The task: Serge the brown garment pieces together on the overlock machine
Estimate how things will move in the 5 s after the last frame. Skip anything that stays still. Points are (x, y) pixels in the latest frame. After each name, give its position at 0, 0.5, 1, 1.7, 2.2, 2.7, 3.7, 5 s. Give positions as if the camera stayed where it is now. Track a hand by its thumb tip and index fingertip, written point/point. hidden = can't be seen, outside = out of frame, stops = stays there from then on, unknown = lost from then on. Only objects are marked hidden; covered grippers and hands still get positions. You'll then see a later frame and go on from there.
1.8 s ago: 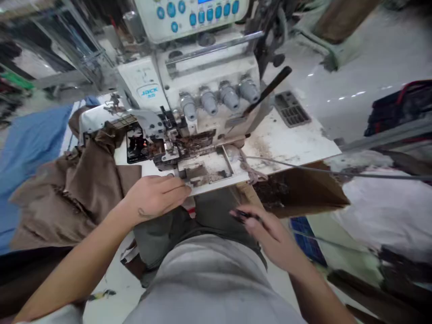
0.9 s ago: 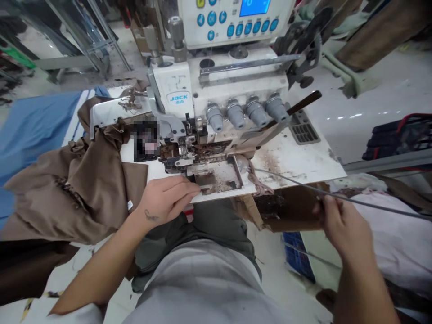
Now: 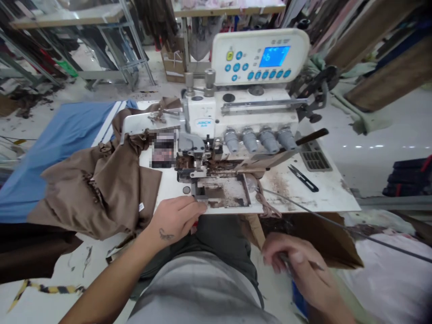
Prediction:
metal tweezers: (285, 261) (233, 243) (230, 239) (235, 221) (233, 206) (232, 211) (248, 193) (240, 203)
left hand: (200, 211)/(205, 210) (205, 233)/(207, 229) (207, 239)/(217, 232) (208, 203)/(211, 205) (203, 208)/(208, 203) (213, 207)/(215, 209) (211, 193)/(209, 198) (218, 202)/(215, 209)
right hand: (282, 245)/(261, 256) (212, 243)/(212, 229) (204, 234)/(202, 245) (218, 217)/(214, 212) (211, 202)/(208, 204) (218, 201)/(227, 219) (246, 216)/(241, 213) (221, 202)/(217, 204)

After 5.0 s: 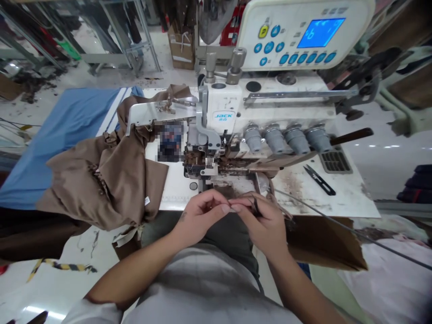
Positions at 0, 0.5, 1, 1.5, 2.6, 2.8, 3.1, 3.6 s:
metal tweezers: (254, 206) (241, 200) (259, 191) (232, 201) (233, 172) stops
left hand: (232, 204)/(227, 210) (233, 209)/(231, 208) (224, 192)/(220, 195) (224, 192)/(220, 193) (173, 190)/(176, 186) stops
right hand: (233, 204)/(229, 204) (236, 203)/(239, 213) (249, 208)/(237, 208) (234, 209)/(223, 209) (235, 173)/(234, 185) stops

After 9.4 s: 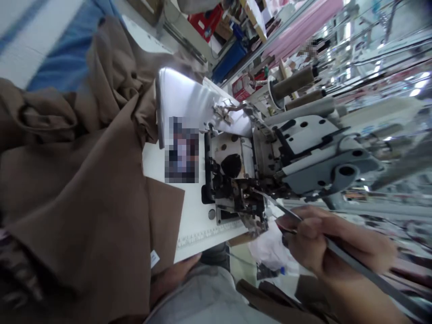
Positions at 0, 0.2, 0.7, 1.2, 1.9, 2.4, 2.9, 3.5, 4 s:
metal tweezers: (330, 236) (350, 244) (396, 261) (259, 283) (300, 258) (315, 198) (306, 206) (291, 220) (302, 223)

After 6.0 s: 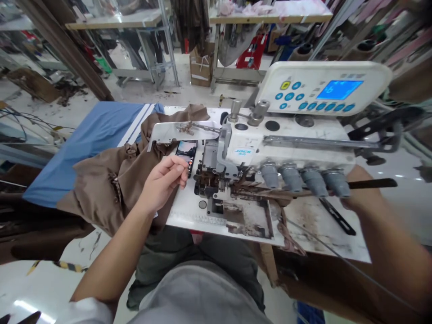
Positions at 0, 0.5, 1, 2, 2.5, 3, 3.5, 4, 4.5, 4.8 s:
metal tweezers: hidden hidden (329, 308) (273, 240) (247, 224) (230, 220) (226, 211) (220, 184) stops
left hand: (184, 166)/(186, 168) (185, 175)/(182, 170) (198, 207)/(199, 217) (208, 207)/(214, 206) (203, 203)/(211, 205) (201, 205)/(211, 213) (205, 205)/(213, 202) (199, 167)/(207, 164) (189, 162)/(197, 157) (190, 162)/(198, 158)

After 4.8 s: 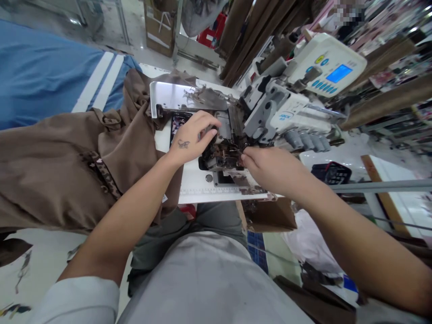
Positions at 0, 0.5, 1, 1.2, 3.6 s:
left hand: (218, 130)/(221, 127) (216, 128)/(219, 126) (215, 129)/(218, 126) (216, 129)/(219, 127) (248, 164)/(265, 166)

